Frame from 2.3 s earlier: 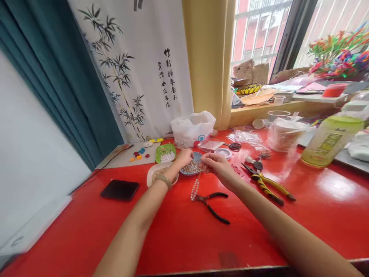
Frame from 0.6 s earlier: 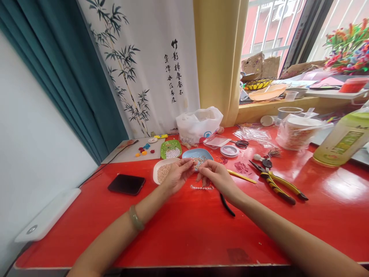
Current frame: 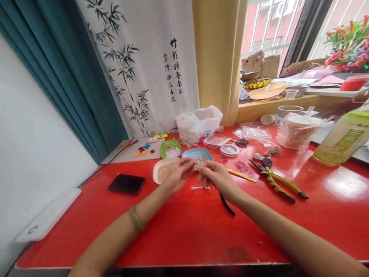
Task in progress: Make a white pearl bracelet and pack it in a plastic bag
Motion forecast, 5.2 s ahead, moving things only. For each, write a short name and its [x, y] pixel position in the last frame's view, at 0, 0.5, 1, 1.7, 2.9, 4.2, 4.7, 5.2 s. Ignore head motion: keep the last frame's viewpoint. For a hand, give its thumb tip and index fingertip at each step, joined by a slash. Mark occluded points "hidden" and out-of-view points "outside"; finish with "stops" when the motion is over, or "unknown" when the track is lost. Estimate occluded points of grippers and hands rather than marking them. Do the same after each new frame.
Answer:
white pearl bracelet: [202, 188] [202, 188] [202, 189] [200, 187] [200, 187] [205, 195] [206, 195] [208, 196]
left hand: [193, 163]/[191, 161] [193, 163]/[191, 161] [194, 164]/[191, 162] [196, 165]/[192, 156] [197, 175]/[197, 176] [202, 175]/[203, 173] [203, 176]/[201, 177] [202, 176]/[199, 177]

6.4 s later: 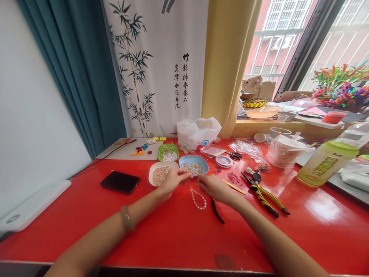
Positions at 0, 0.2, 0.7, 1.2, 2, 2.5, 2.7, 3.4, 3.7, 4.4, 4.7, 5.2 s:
white pearl bracelet: [198, 199] [197, 196] [196, 196] [197, 197] [198, 198] [191, 190] [186, 187] [185, 186] [186, 187] [184, 189] [182, 193] [180, 198]
left hand: [192, 174]/[192, 177] [192, 174]/[193, 177] [192, 175]/[191, 177] [194, 176]/[192, 177] [193, 175]/[193, 176] [197, 180]/[194, 178] [196, 182]/[191, 178] [195, 183]/[193, 180] [195, 186]/[190, 183] [194, 190]/[191, 186] [193, 196]/[192, 192] [191, 198]/[190, 201]
right hand: [199, 183]/[200, 187] [209, 179]/[211, 185] [218, 180]/[216, 183] [193, 183]/[191, 179] [192, 188]/[189, 186] [194, 176]/[193, 179] [196, 175]/[195, 178] [199, 172]/[198, 173] [192, 181]/[193, 178] [197, 184]/[196, 182] [202, 186]/[201, 188] [208, 200]/[208, 201]

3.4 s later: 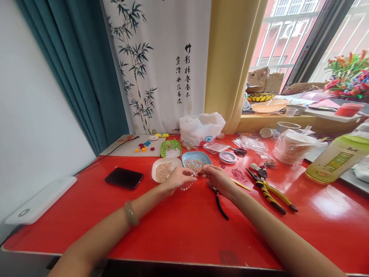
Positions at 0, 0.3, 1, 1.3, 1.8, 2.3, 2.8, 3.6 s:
white pearl bracelet: [188, 182] [189, 183] [187, 185] [186, 189] [183, 195] [179, 199] stops
left hand: [198, 180]/[196, 177] [198, 183]/[193, 179] [197, 187]/[194, 182] [197, 192]/[195, 188] [195, 195]/[194, 197] [191, 201]/[189, 203] [186, 188]/[186, 189] [171, 165]/[171, 165]
right hand: [203, 168]/[202, 170] [195, 178]/[197, 174] [201, 180]/[200, 178] [206, 183]/[205, 184] [212, 196]/[212, 197] [200, 192]/[197, 192] [204, 189]/[201, 192] [188, 161]/[187, 162]

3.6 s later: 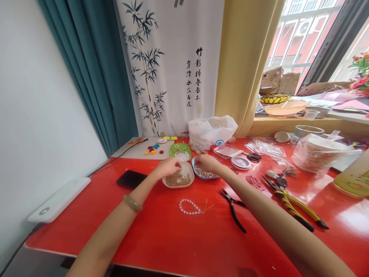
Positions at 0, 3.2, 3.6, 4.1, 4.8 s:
right hand: [198, 165]/[197, 167] [214, 174]/[213, 173] [212, 170]/[210, 167] [208, 181]/[208, 179] [206, 184]/[206, 184]

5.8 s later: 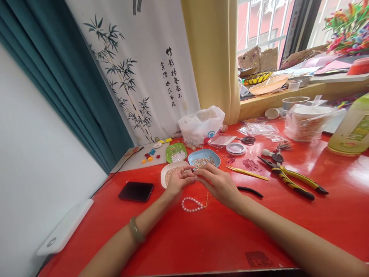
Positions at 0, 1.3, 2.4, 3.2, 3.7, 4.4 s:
white pearl bracelet: [193, 205] [198, 207] [202, 206] [191, 198] stops
left hand: [196, 178]/[193, 168] [208, 193]/[207, 191] [203, 198]/[207, 199] [197, 178]/[195, 178] stops
right hand: [198, 177]/[194, 174] [207, 167]/[201, 167] [207, 166]/[202, 167] [204, 171]/[203, 171] [199, 179]/[202, 181] [199, 179]/[201, 180]

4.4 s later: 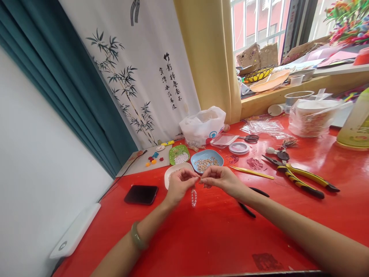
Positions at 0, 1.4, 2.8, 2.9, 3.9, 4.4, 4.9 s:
white pearl bracelet: [194, 197] [194, 196] [190, 208] [191, 204] stops
black-handled pliers: [247, 199] [247, 199] [247, 199] [247, 199] [207, 165] [203, 184] [203, 184]
right hand: [201, 180]/[204, 182] [201, 180]/[203, 180] [218, 169]/[218, 168] [228, 169]/[227, 167] [221, 170]/[214, 168] [215, 193]/[209, 190] [208, 188]/[214, 192]

